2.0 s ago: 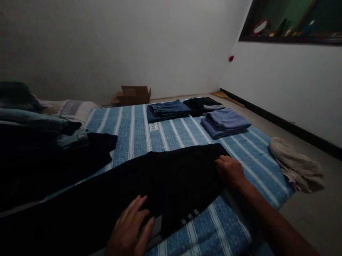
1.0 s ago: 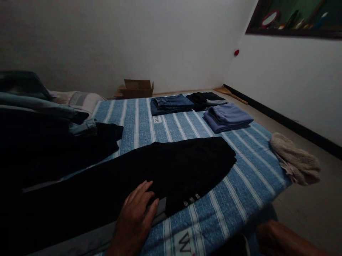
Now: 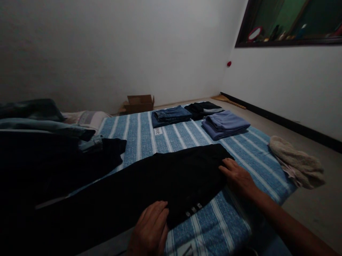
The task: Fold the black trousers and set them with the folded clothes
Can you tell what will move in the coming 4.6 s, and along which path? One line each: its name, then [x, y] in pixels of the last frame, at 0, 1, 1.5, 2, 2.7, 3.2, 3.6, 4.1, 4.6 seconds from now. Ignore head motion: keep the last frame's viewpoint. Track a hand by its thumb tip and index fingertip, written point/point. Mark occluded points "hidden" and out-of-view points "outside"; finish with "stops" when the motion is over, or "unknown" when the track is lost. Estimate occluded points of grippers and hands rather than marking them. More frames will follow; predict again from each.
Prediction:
black trousers with grey side stripe: [145, 190] [133, 204] [135, 205] [134, 203] [137, 201] [139, 201] [140, 201] [150, 205] [150, 207]
left hand: [161, 221]/[170, 212] [164, 235]/[168, 237] [162, 237]/[167, 240] [154, 213]/[157, 216] [154, 161]/[157, 161] [156, 155]/[155, 156] [160, 155]/[160, 153] [153, 160]/[155, 158] outside
right hand: [228, 171]/[219, 170] [227, 183]/[221, 183] [206, 195]/[207, 199] [169, 178]/[171, 182] [162, 190]/[161, 195] [163, 190]/[162, 194] [163, 189]/[162, 194] [166, 193]/[163, 197] [168, 197]/[164, 198]

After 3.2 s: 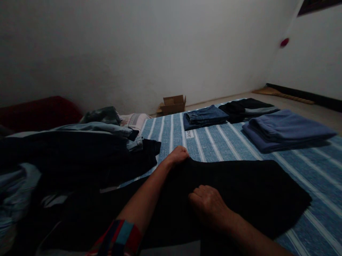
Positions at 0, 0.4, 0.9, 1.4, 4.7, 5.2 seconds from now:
black trousers with grey side stripe: [171, 203] [172, 203] [184, 210] [183, 211] [186, 214] [186, 215]
left hand: [188, 158]/[187, 159] [192, 158]/[192, 156] [185, 164]/[187, 162] [67, 218]/[69, 218] unknown
right hand: [195, 200]/[194, 205] [195, 199]/[194, 205] [199, 206]/[195, 208] [201, 211]/[196, 210] [200, 210]/[199, 204] [202, 209]/[200, 203]

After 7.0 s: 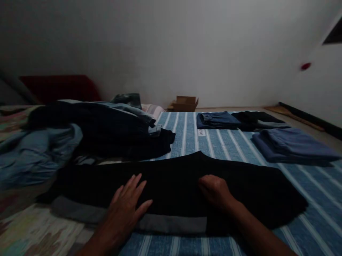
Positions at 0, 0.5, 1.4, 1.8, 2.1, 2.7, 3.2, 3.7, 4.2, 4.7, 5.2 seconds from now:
black trousers with grey side stripe: [179, 193] [181, 190] [182, 187] [182, 187] [182, 189] [182, 194] [184, 196] [183, 197] [183, 198] [184, 195] [185, 195]
left hand: [147, 200]/[146, 183] [163, 199]/[161, 181] [196, 175]/[192, 160] [196, 175]/[192, 161] [194, 194]/[190, 175] [205, 215]/[196, 187] unknown
right hand: [202, 184]/[201, 189] [201, 182]/[201, 186] [200, 182]/[198, 184] [199, 182]/[198, 184] [200, 183]/[200, 187] [202, 185]/[201, 190] [203, 189]/[200, 191] [204, 192]/[201, 192] [173, 183]/[171, 187] [157, 180]/[154, 174] [158, 182]/[154, 174]

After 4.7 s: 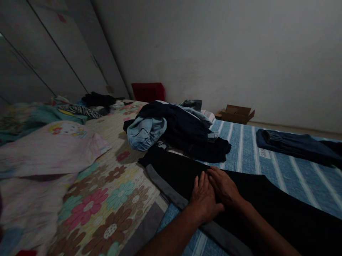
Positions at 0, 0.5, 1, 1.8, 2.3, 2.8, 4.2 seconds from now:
black trousers with grey side stripe: [239, 208] [239, 208] [241, 209] [241, 210] [247, 213] [276, 228] [286, 231]
left hand: [226, 205]/[213, 177] [215, 199]/[207, 170] [186, 171]/[185, 160] [154, 160]/[145, 163] [184, 156]/[180, 151] [226, 199]/[235, 199] unknown
right hand: [211, 178]/[207, 171] [210, 180]/[206, 171] [208, 185]/[204, 175] [201, 190]/[202, 173] [197, 193]/[201, 172] [235, 174]/[234, 184] [250, 186]/[249, 163]

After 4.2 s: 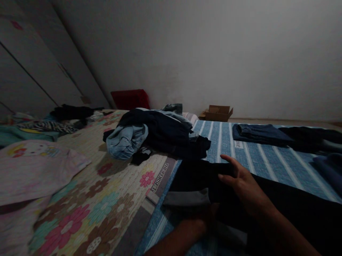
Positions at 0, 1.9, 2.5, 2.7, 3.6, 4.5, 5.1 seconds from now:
black trousers with grey side stripe: [245, 205] [256, 209] [249, 205] [249, 204] [248, 205] [251, 205] [251, 207]
right hand: [218, 175]/[220, 156] [244, 196]/[243, 182] [243, 195]/[243, 181] [243, 194]/[243, 180] [248, 193]/[250, 189] [255, 194]/[254, 188] [255, 196]/[255, 189]

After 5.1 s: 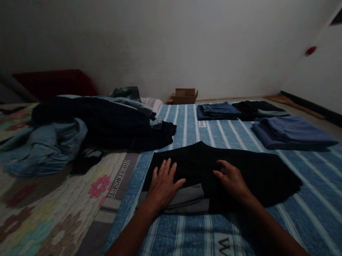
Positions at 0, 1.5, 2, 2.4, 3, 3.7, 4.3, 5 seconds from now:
left hand: [183, 179]/[176, 164] [139, 218]/[142, 194] [135, 212]/[141, 204] [137, 212]/[143, 202] [134, 211]/[147, 193] [150, 200]/[160, 183] [189, 183]/[184, 164] [188, 183]/[184, 163]
right hand: [214, 170]/[215, 163] [196, 199]/[196, 177] [197, 200]/[196, 177] [196, 199]/[196, 177] [196, 198]/[196, 176] [195, 197]/[194, 175] [216, 170]/[215, 162] [211, 164]/[216, 165]

